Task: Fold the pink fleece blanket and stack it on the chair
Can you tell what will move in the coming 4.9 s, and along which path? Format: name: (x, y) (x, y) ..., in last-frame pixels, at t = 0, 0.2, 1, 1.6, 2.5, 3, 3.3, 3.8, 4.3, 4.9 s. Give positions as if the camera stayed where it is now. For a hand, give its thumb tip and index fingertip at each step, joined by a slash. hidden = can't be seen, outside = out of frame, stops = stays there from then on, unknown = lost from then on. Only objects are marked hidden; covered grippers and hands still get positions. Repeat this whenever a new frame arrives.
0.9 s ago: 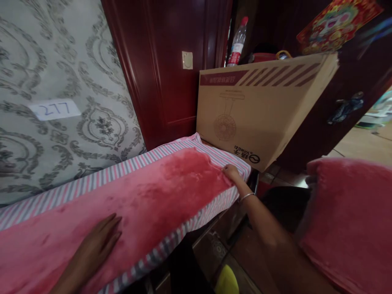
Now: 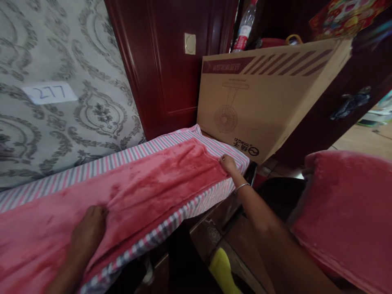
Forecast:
pink fleece blanket: (92, 208) (94, 205) (129, 188) (160, 184) (125, 201) (114, 217) (111, 220) (96, 230) (104, 233) (97, 233)
left hand: (104, 211)/(105, 215) (108, 211)/(110, 214) (174, 152)/(172, 153) (184, 144)/(182, 145) (174, 158)/(176, 155) (65, 263)/(69, 249) (61, 280)/(60, 260) (40, 272)/(55, 256) (33, 214)/(42, 213) (44, 204)/(48, 208)

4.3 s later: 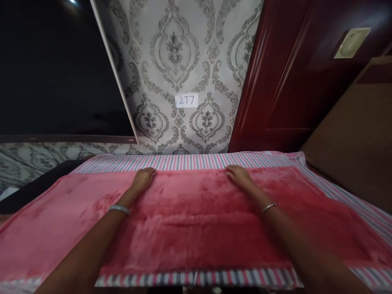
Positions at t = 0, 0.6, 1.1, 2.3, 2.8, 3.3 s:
pink fleece blanket: (184, 216) (177, 211) (184, 193) (203, 189) (203, 187) (200, 189)
left hand: (154, 174)/(156, 175) (157, 169)/(157, 172) (171, 164)/(168, 169) unknown
right hand: (228, 173)/(224, 170) (222, 168)/(219, 168) (292, 171)/(294, 166) (303, 167)/(307, 169) (313, 173)/(312, 181) (349, 208)/(353, 215)

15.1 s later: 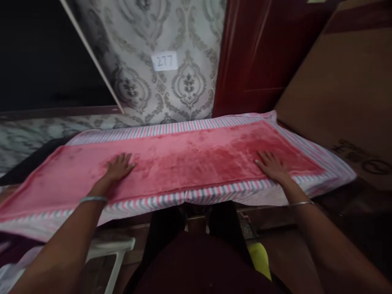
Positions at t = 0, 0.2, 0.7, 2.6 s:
left hand: (134, 165)/(133, 158) (157, 172)/(157, 160) (167, 179)/(166, 167) (185, 194)/(182, 173)
right hand: (254, 160)/(257, 152) (225, 162)/(223, 152) (213, 169)/(212, 159) (331, 139)/(330, 137)

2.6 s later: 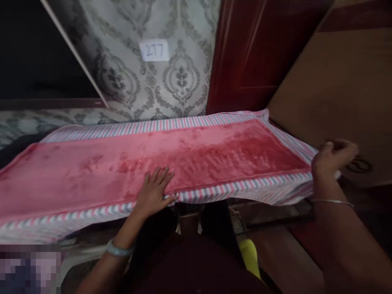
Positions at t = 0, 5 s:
pink fleece blanket: (156, 162) (178, 162)
left hand: (176, 196)/(174, 174) (127, 175)/(131, 170)
right hand: (323, 138)/(321, 136) (223, 164)/(221, 157)

